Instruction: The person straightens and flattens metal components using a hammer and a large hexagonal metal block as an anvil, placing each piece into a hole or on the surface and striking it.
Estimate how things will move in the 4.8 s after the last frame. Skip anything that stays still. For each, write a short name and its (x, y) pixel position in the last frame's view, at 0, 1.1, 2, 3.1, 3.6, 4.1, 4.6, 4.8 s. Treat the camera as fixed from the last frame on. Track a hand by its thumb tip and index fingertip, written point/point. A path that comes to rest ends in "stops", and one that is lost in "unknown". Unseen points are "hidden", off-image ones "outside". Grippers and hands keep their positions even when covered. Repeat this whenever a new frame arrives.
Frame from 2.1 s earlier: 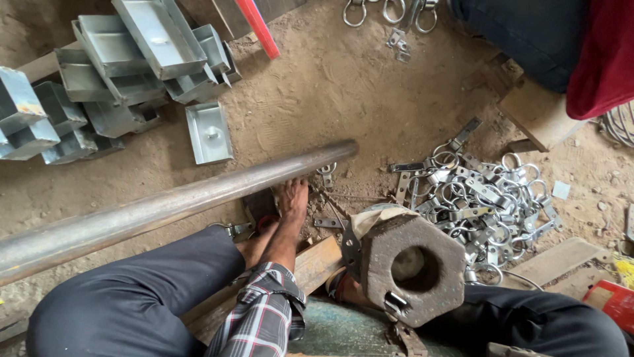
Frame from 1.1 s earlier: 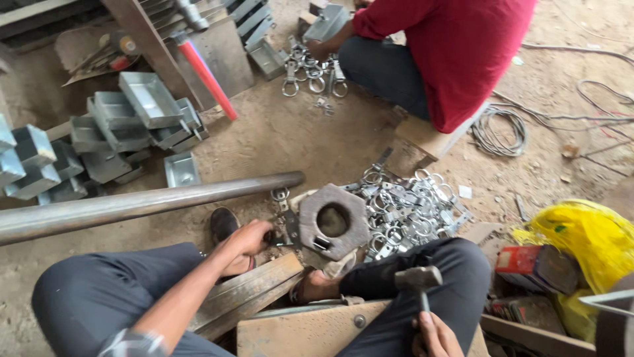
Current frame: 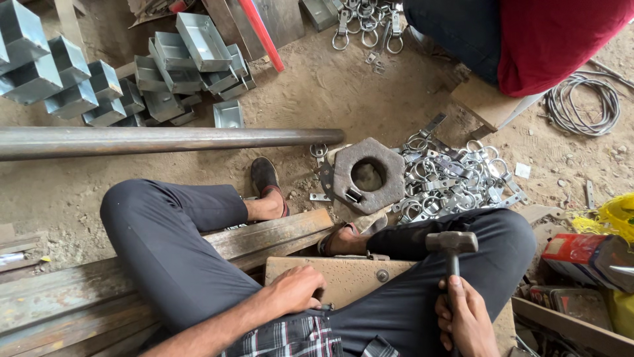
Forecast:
hammer: (454, 268) (449, 262) (448, 262) (382, 202) (381, 203) (379, 207) (381, 202) (411, 190)
dark steel chisel: (320, 307) (315, 294) stops
small metal bracket with hole: (354, 195) (350, 168) (361, 188) (364, 187) (364, 187) (362, 190) (365, 186) (369, 182)
left hand: (317, 310)/(315, 300) (354, 181)/(357, 158) (356, 197)/(365, 188) (360, 213)/(366, 185) (361, 211)/(366, 184) (360, 212)/(364, 150) (360, 209)/(365, 178) (360, 208)/(364, 178)
right hand: (455, 271)/(439, 287) (451, 266)/(436, 282) (448, 263)/(435, 280) (377, 211)/(384, 222) (374, 208)/(384, 217) (371, 209)/(381, 219) (376, 209)/(381, 216) (406, 200)/(404, 211)

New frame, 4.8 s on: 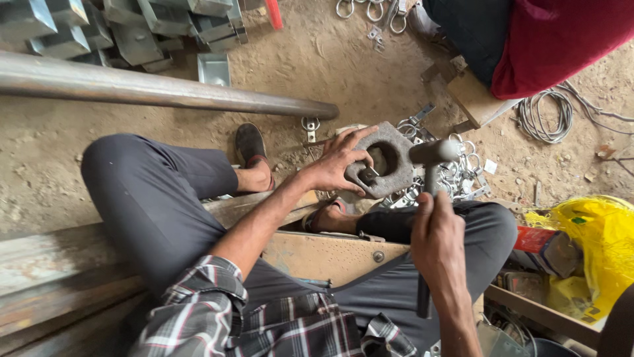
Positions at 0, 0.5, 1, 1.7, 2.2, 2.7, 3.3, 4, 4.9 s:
hammer: (431, 188) (425, 190) (416, 216) (447, 268) (449, 265) (446, 266) (447, 267) (445, 204) (456, 126)
small metal bracket with hole: (369, 174) (367, 176) (365, 176) (361, 176) (362, 175) (362, 177) (373, 125) (392, 134) (393, 133)
left hand: (359, 199)/(368, 168) (360, 199)/(369, 167) (363, 202)/(370, 173) (363, 194)/(362, 177) (367, 191)/(363, 175) (366, 181)/(364, 174) (373, 127)/(376, 125) (376, 151)/(397, 128) (373, 148)/(395, 128)
right hand: (427, 199)/(419, 209) (424, 201)/(413, 212) (415, 224)/(402, 233) (449, 272)/(430, 277) (452, 269)/(431, 277) (445, 268)/(429, 279) (446, 269)/(430, 279) (445, 205)/(435, 224) (458, 122)/(444, 145)

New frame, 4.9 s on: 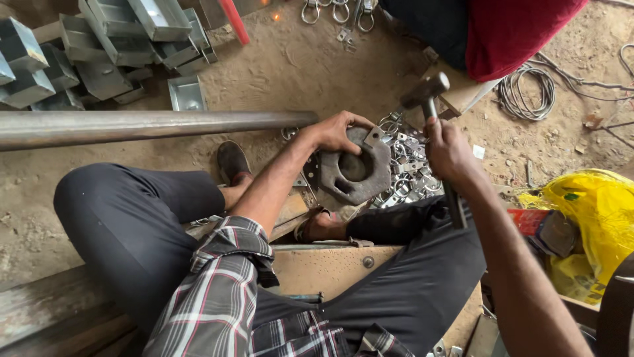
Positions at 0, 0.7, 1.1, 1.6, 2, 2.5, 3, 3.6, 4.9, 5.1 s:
hammer: (433, 124) (405, 146) (403, 149) (393, 158) (444, 232) (434, 256) (432, 254) (429, 250) (425, 245) (396, 212)
small metal bracket with hole: (373, 137) (369, 140) (369, 142) (371, 141) (372, 140) (337, 150) (330, 157) (318, 148) (335, 150) (335, 150)
small flat metal tab: hidden hidden hidden hidden hidden hidden hidden hidden (313, 126) (295, 118)
left hand: (356, 155)/(375, 131) (351, 154)/(372, 136) (351, 153)/(370, 133) (353, 154)/(371, 133) (374, 153)/(376, 135) (323, 158)/(337, 143) (331, 166)/(336, 156) (321, 151)/(319, 142) (312, 125)/(315, 131) (295, 116)/(302, 125)
right hand: (434, 120)/(424, 145) (405, 156)/(404, 165) (403, 156)/(404, 166) (384, 166)/(396, 172) (445, 236)/(428, 251) (438, 262)/(418, 271) (437, 258)/(415, 268) (434, 256)/(414, 267) (425, 248)/(411, 262) (397, 219)/(393, 230)

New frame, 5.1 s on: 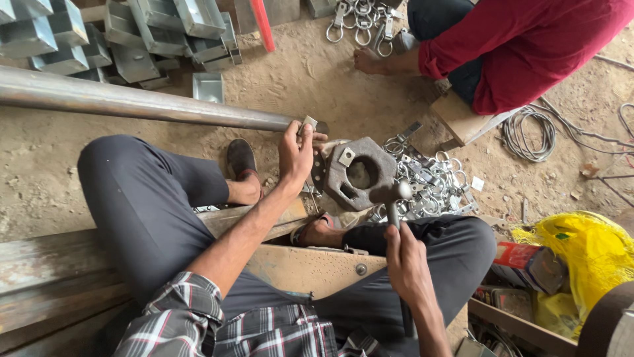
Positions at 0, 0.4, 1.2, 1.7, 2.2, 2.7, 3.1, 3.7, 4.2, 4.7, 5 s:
hammer: (393, 222) (383, 204) (383, 207) (375, 176) (369, 173) (367, 180) (379, 168) (362, 183) (411, 259) (414, 263) (421, 261)
small metal bracket with hole: (347, 157) (347, 157) (347, 157) (347, 157) (347, 157) (347, 157) (347, 157) (341, 156) (337, 155) (344, 169) (326, 132)
small flat metal tab: (309, 125) hidden hidden (302, 134) (310, 141) (299, 136) (307, 136) (297, 133) hidden hidden hidden
left hand: (309, 124)/(314, 133) (349, 175)/(346, 172) (330, 156)/(331, 160) (301, 131)/(304, 139) (307, 141)/(313, 142) (298, 133)/(305, 138) (306, 135)/(313, 140) (299, 136)/(301, 145) (344, 159)/(337, 148) (337, 175)/(337, 158) (322, 140)/(322, 131)
right hand: (394, 228)/(389, 239) (384, 207)/(378, 220) (379, 213)/(390, 188) (371, 181)/(380, 149) (370, 176)/(377, 144) (367, 189)/(369, 154) (378, 177)/(385, 143) (359, 193)/(359, 159) (405, 269)/(418, 241) (401, 275)/(417, 250) (405, 276)/(419, 252)

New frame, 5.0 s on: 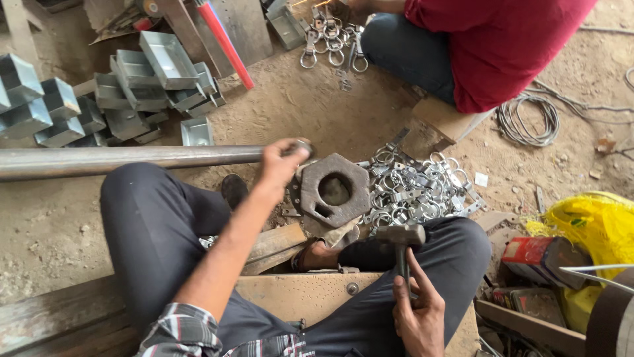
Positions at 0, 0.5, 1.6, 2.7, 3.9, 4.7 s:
hammer: (402, 263) (407, 258) hidden hidden (453, 348) (453, 348)
small metal bracket with hole: (300, 148) (308, 133) hidden hidden hidden hidden
left hand: (305, 154)/(305, 146) (303, 123)/(304, 122) (284, 194)/(287, 192) (279, 193)/(282, 192) (263, 159)/(265, 157) (323, 238)/(316, 230)

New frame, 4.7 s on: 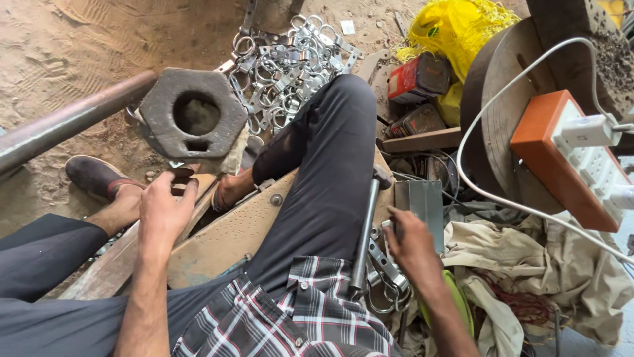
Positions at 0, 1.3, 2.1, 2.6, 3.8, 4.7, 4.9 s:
dark steel chisel: (236, 266) (242, 259) (239, 237) (153, 172) (167, 168) (232, 185) (240, 176)
small folded metal clip: hidden (222, 156) (162, 151) (162, 151) (182, 152) (172, 148) (172, 148)
left hand: (195, 181)/(185, 177) (230, 255)/(226, 246) (230, 241)/(236, 221) (156, 170)/(158, 180) (174, 173)/(173, 178) (230, 192)/(206, 172) (237, 194)/(210, 157)
right hand: (386, 230)/(389, 211) (231, 160)/(227, 149) (227, 189)/(220, 184) (210, 183)/(203, 167) (197, 154)/(190, 140) (226, 179)/(227, 169) (235, 185)/(235, 171)

